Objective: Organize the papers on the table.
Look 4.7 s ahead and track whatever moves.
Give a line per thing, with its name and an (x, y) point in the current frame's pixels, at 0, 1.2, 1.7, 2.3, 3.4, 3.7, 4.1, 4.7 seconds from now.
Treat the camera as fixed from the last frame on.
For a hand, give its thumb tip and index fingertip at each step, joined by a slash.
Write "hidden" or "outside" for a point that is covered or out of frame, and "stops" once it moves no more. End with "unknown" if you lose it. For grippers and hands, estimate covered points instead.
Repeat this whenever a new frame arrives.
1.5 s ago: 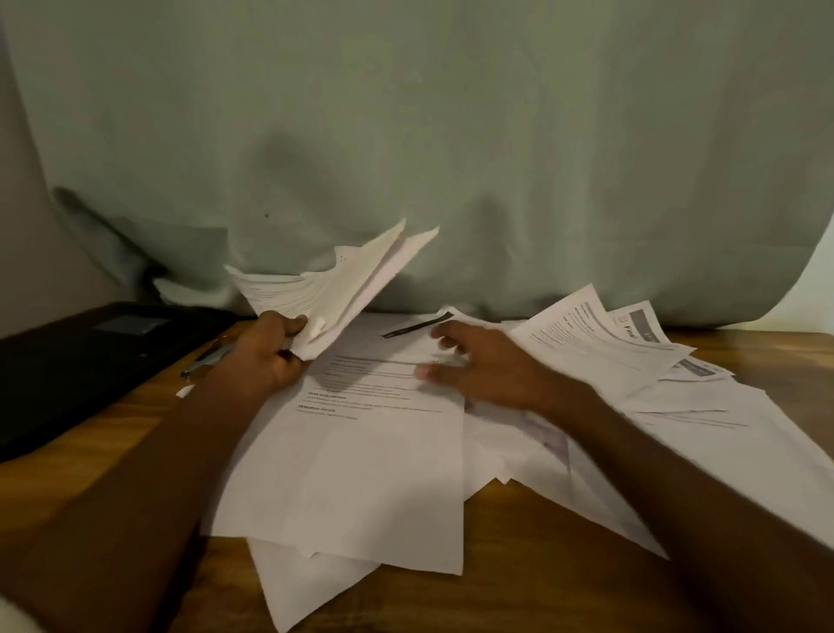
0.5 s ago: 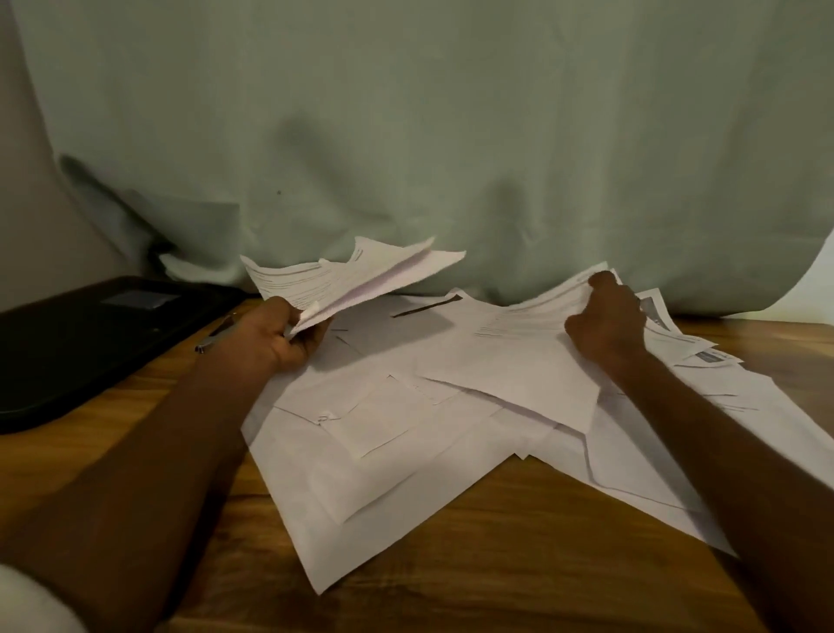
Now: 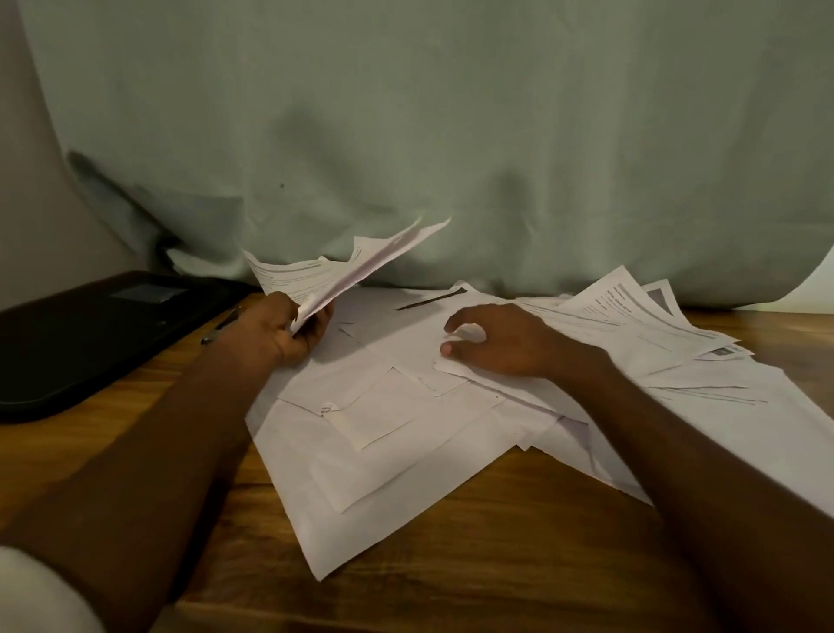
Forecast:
stack of printed papers: (339, 271) (327, 255) (351, 255) (391, 260) (428, 231) (425, 214) (424, 219) (404, 229)
sheet titled Clean Glasses and Store in Case: (528, 378) (483, 239) (553, 254) (558, 232) (555, 225) (555, 188) (544, 164) hidden
left hand: (300, 311)/(316, 289) (319, 289)/(336, 276) (322, 275)/(311, 260) (356, 274)/(341, 249) (394, 245)/(382, 218) (395, 240)/(380, 203) (398, 246)/(381, 207) (378, 258)/(369, 241)
right hand: (442, 349)/(447, 336) (540, 233)/(547, 221) (612, 225)/(615, 219) (555, 245)/(565, 220) (556, 212)/(529, 216) (517, 244)/(524, 220) (488, 269)/(484, 255) (515, 251)/(495, 267)

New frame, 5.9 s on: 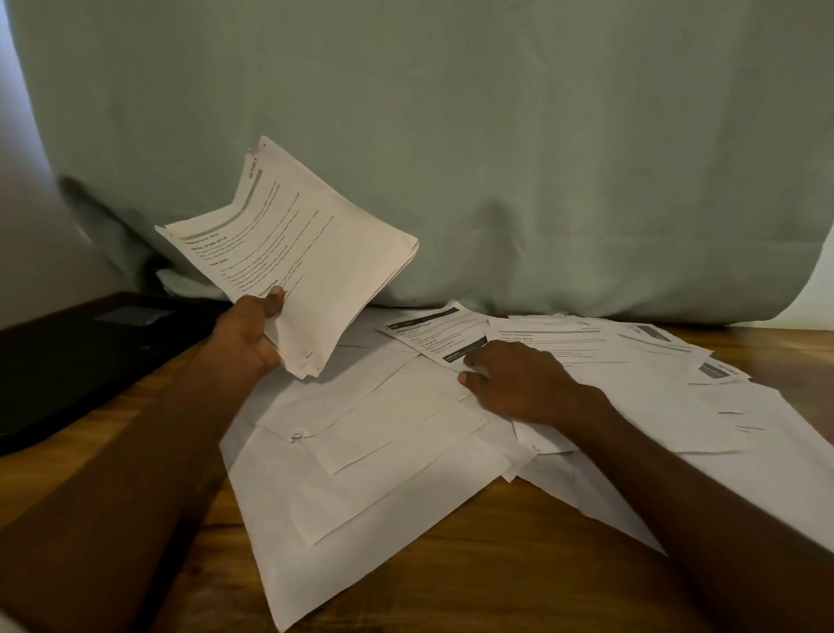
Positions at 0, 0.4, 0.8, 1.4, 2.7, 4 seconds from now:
stack of printed papers: (293, 255) (337, 264) (386, 275) (448, 275) (462, 257) (509, 267)
printed sheet with thin gray header: hidden hidden hidden hidden (627, 273) (622, 252)
printed sheet with short text paragraphs: (612, 385) (588, 390) (552, 390) (583, 416) stops
left hand: (290, 296)/(287, 283) (321, 304)/(323, 292) (373, 310)/(374, 296) (439, 310)/(437, 294) (440, 288)/(429, 262) (469, 285)/(457, 255)
right hand: (460, 370)/(465, 360) (448, 363)/(451, 367) (552, 362)/(558, 350) (721, 346)/(728, 344) (730, 198)/(737, 193) (593, 202)/(611, 172)

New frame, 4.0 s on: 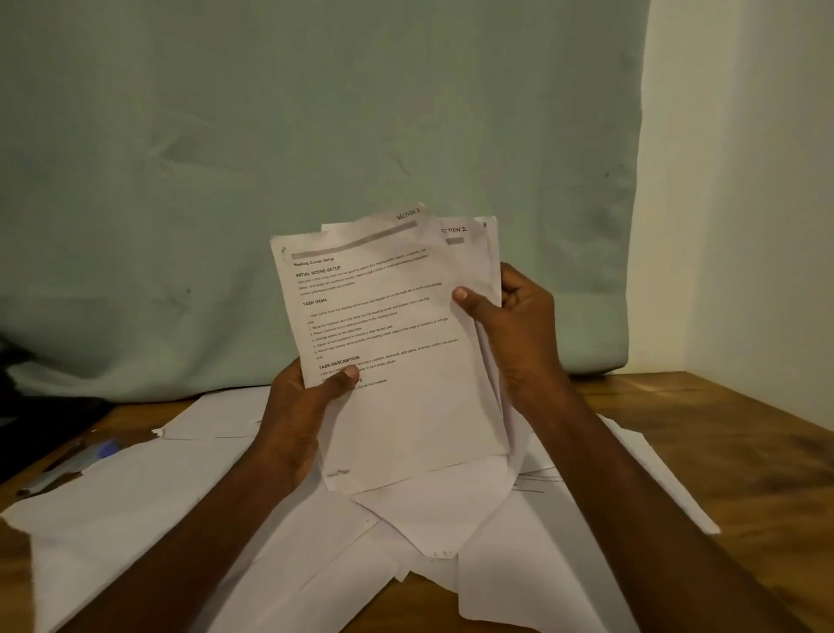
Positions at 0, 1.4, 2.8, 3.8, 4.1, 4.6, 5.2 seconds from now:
stack of printed papers: (394, 350) (335, 386) (330, 379) (318, 353) (332, 365) (356, 368) (362, 326)
printed sheet with thin gray header: (487, 333) (439, 396) (455, 390) (461, 367) (466, 377) (476, 389) hidden
sheet titled Finalize Oil Bottle Refill: hidden hidden (472, 331) (491, 352) (482, 336) (480, 302) hidden
left hand: (358, 370)/(346, 339) (306, 391)/(289, 358) (307, 386)/(294, 355) (294, 373)/(286, 323) (302, 376)/(282, 330) (324, 371)/(311, 334) (321, 342)/(299, 310)
right hand: (458, 290)/(470, 264) (426, 366)/(428, 382) (509, 316)/(525, 302) (510, 269)/(527, 247) (499, 276)/(508, 262) (488, 278)/(472, 272) (442, 323)/(439, 302)

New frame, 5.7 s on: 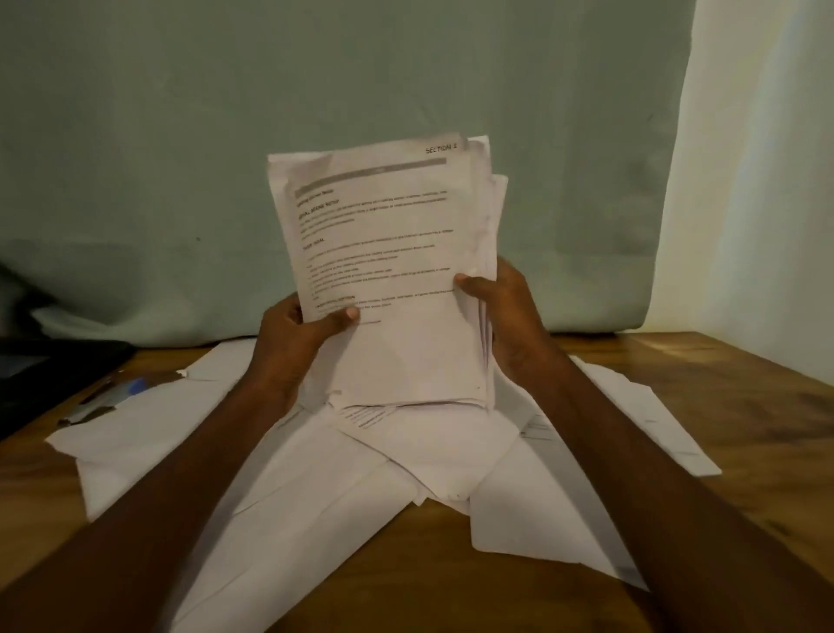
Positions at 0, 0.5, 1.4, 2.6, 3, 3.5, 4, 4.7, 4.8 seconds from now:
stack of printed papers: (388, 274) (355, 288) (277, 263) (206, 258) (345, 310) (360, 324) (380, 254) (325, 276) (309, 297)
printed sheet with short text paragraphs: (437, 441) (437, 441) (437, 441) (410, 362) (467, 292) (464, 310) (478, 247) hidden hidden
left hand: (356, 308)/(340, 282) (346, 331)/(333, 305) (299, 288)/(272, 295) (231, 304)/(214, 288) (317, 345)/(312, 314) (326, 350)/(326, 313) (331, 311)/(315, 273) (318, 337)/(303, 307) (305, 343)/(288, 313)
right hand: (455, 281)/(455, 252) (602, 321)/(589, 323) (470, 358)/(483, 348) (473, 356)/(476, 349) (494, 312)/(500, 299) (463, 327)/(456, 317) (447, 305)/(440, 285) (504, 279)/(494, 286) (523, 320)/(527, 334)

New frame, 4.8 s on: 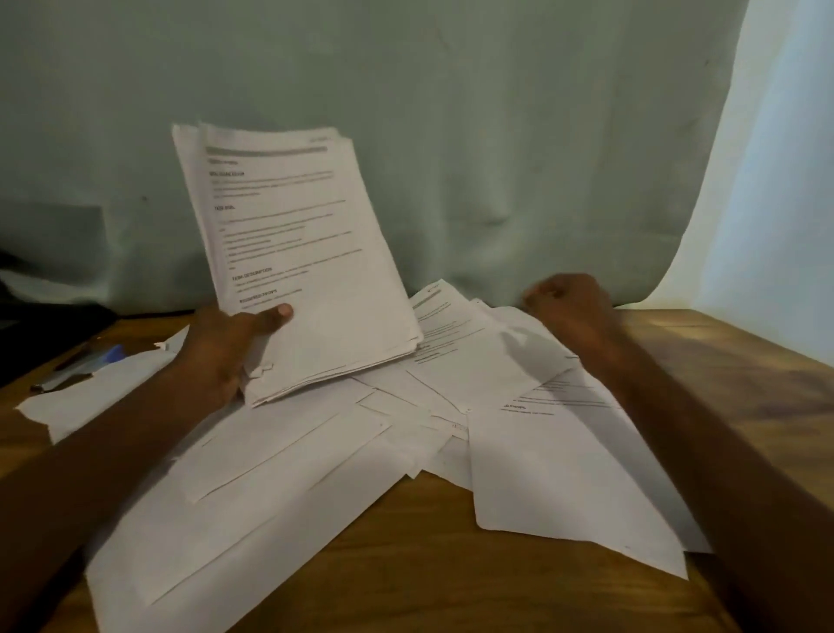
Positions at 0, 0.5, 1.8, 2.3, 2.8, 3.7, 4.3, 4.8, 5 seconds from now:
stack of printed papers: (297, 261) (297, 268) (305, 224) (345, 264) (378, 242) (58, 205) (128, 247) (120, 245) (108, 240)
printed sheet with thin gray header: (469, 346) (461, 356) (463, 226) (451, 275) hidden hidden hidden hidden hidden
sheet with two black bars: (310, 339) (310, 339) (310, 339) (310, 339) (310, 339) (310, 339) (344, 346) (325, 282) (321, 324)
left hand: (293, 310)/(274, 278) (294, 314)/(273, 283) (296, 282)/(284, 238) (322, 301)/(308, 261) (322, 298)/(323, 258) (95, 270)/(68, 251) (139, 303)/(117, 277) (136, 299)/(124, 270) (133, 295)/(116, 269)
right hand: (524, 291)/(527, 305) (493, 348)/(514, 331) (540, 250)/(542, 230) (440, 287)/(429, 287) (440, 289)/(439, 271) (422, 338)/(412, 330) (327, 370)/(363, 367) (363, 289)/(364, 303) (345, 343)/(344, 337)

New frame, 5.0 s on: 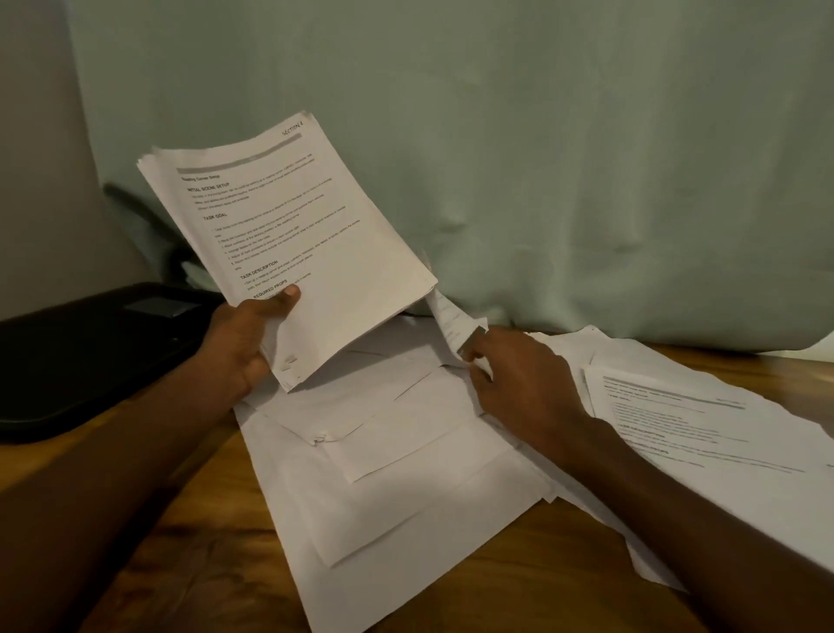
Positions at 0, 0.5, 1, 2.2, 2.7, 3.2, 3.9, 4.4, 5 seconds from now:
stack of printed papers: (287, 245) (255, 244) (217, 235) (277, 220) (307, 230) (320, 235) (329, 230) (342, 239) (381, 266)
sheet with two black bars: (469, 337) (526, 360) (498, 360) (498, 360) (498, 360) (498, 360) hidden hidden hidden
sparsely printed sheet with gray header: (365, 385) (365, 385) (339, 376) (485, 335) (523, 252) (472, 262) (502, 273) (495, 259) (522, 240)
left hand: (301, 293)/(286, 270) (275, 289)/(256, 277) (249, 281)/(228, 274) (292, 275)/(301, 254) (322, 291)/(332, 266) (323, 298)/(330, 266) (326, 286)/(318, 253) (328, 295)/(329, 257) (354, 312)/(351, 270)
right hand: (475, 357)/(472, 351) (511, 389)/(514, 371) (337, 356)/(372, 334) (552, 330)/(567, 318) (525, 325)/(538, 311) (497, 321)/(509, 318) (547, 248)/(546, 245) (541, 271)/(544, 261) (519, 276)/(518, 260)

